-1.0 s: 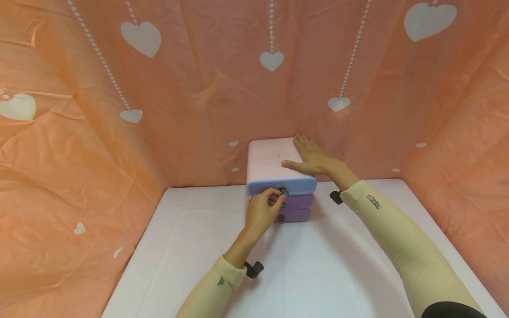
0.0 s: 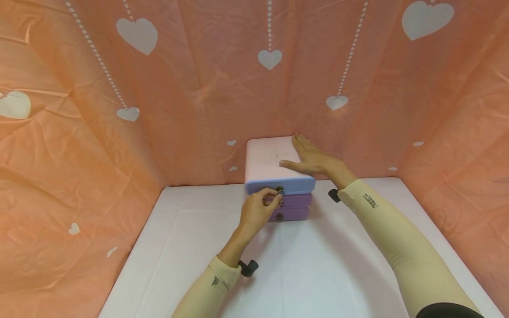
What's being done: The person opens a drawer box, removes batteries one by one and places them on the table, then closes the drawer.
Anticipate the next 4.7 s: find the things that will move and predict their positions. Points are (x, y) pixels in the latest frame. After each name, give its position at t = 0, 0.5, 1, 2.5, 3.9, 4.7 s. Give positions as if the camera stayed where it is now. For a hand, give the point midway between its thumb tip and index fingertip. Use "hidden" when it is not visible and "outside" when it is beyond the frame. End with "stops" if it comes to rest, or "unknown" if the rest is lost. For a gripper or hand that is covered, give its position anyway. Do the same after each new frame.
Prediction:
blue plastic drawer: (281, 185) (280, 189) (281, 191) (282, 199) (284, 206) (285, 209)
left hand: (278, 197) (277, 201) (278, 206) (279, 221) (282, 238) (283, 245)

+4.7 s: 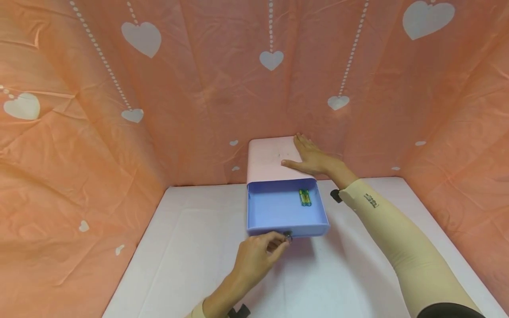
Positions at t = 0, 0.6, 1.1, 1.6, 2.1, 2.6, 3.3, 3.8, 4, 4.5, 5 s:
left hand: (284, 244) (285, 249) (286, 252) (286, 252) (285, 253) (282, 253) (281, 243) (288, 216) (290, 211) (295, 205) (298, 203)

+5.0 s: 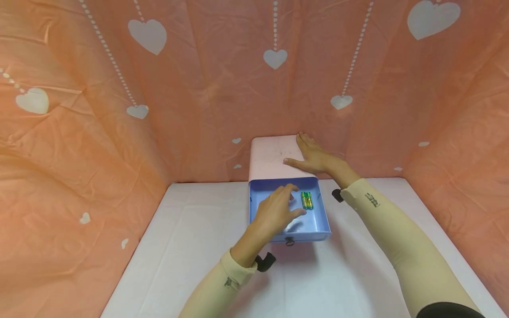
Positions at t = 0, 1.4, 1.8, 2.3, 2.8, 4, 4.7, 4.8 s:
green and gold battery: (304, 201) (304, 201) (305, 201) (305, 201) (303, 201) (283, 197) (252, 192) (247, 193)
left hand: (299, 201) (301, 200) (302, 200) (302, 201) (299, 202) (281, 198) (250, 194) (245, 195)

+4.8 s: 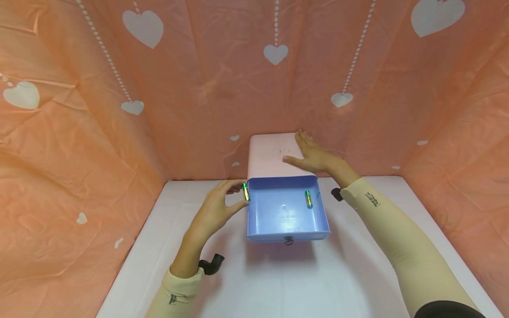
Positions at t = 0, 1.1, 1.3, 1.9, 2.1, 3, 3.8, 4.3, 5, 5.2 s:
green and gold battery: (246, 192) (227, 206) (226, 209) (226, 215) (226, 216) (225, 219) stops
left hand: (244, 194) (224, 208) (223, 210) (223, 218) (223, 219) (222, 221) (222, 217) (223, 209) (233, 200) (240, 199)

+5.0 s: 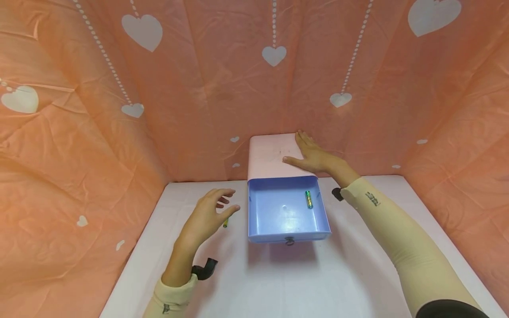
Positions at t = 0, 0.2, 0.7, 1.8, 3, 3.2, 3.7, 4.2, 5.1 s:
left hand: (233, 200) (240, 199) (263, 202) (294, 202) (305, 200) stops

